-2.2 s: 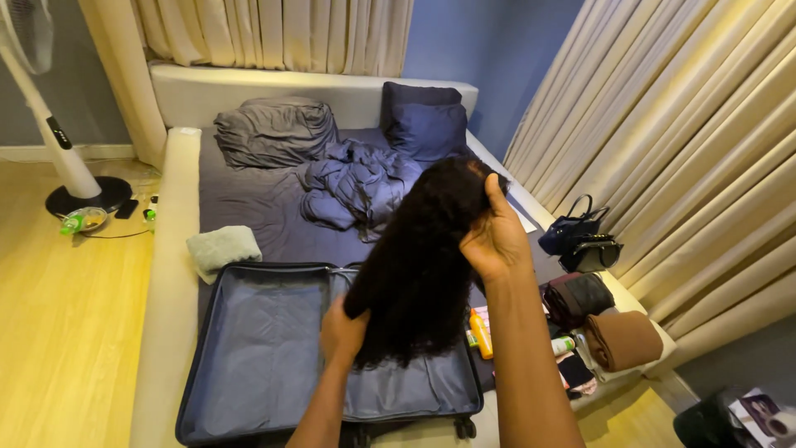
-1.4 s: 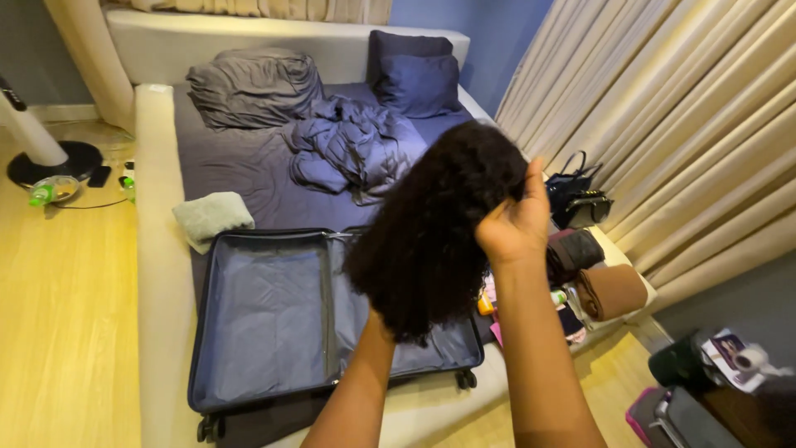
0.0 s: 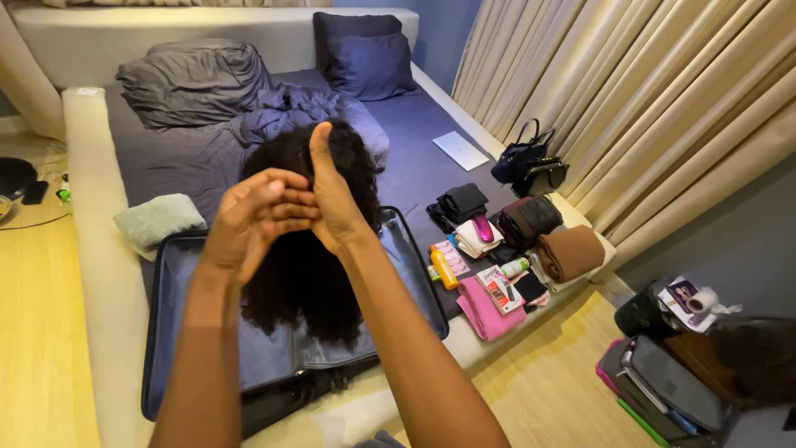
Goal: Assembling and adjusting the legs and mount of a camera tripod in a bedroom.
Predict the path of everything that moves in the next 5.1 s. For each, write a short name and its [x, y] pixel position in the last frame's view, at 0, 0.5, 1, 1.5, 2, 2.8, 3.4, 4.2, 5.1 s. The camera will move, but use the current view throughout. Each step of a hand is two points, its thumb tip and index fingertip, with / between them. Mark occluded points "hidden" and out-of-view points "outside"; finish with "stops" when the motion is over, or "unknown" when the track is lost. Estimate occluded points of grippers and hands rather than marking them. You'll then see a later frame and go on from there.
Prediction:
black curly wig: [308, 243] [306, 190] [308, 207] [301, 205] [310, 211] [365, 225] [361, 226] [400, 250] [371, 305]
left hand: [275, 181]/[295, 191] [291, 188]/[227, 135] [252, 283]/[241, 284] [232, 270]/[231, 282] [200, 253]/[208, 245] [272, 260]/[243, 213] [316, 314]/[303, 303] [296, 325]/[306, 319] [330, 288]/[344, 286]
right hand: [331, 145]/[294, 185] [296, 113]/[271, 161] [359, 101]/[316, 108] [365, 121]/[324, 123] [377, 130]/[336, 131] [416, 140]/[384, 144] [404, 116]/[376, 129] [487, 120]/[447, 120] [385, 237]/[369, 228]

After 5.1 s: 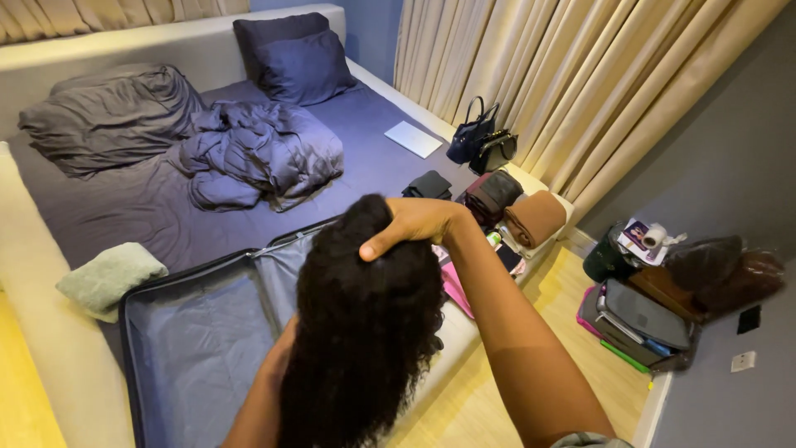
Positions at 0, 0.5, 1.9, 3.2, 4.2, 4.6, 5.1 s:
black curly wig: [361, 324] [382, 323] [315, 340] [334, 171] [420, 315] [515, 350] [622, 422]
left hand: [313, 311]/[327, 305] [276, 225]/[287, 226] [313, 227]/[337, 243] [286, 325]/[298, 322] [442, 166]/[464, 187] [562, 254]/[543, 298] [647, 386]/[635, 383]
right hand: [366, 259]/[345, 250] [362, 306]/[362, 283] [330, 292]/[327, 305] [401, 59]/[377, 61] [405, 263]/[424, 278] [542, 313]/[545, 330] [674, 428]/[658, 438]

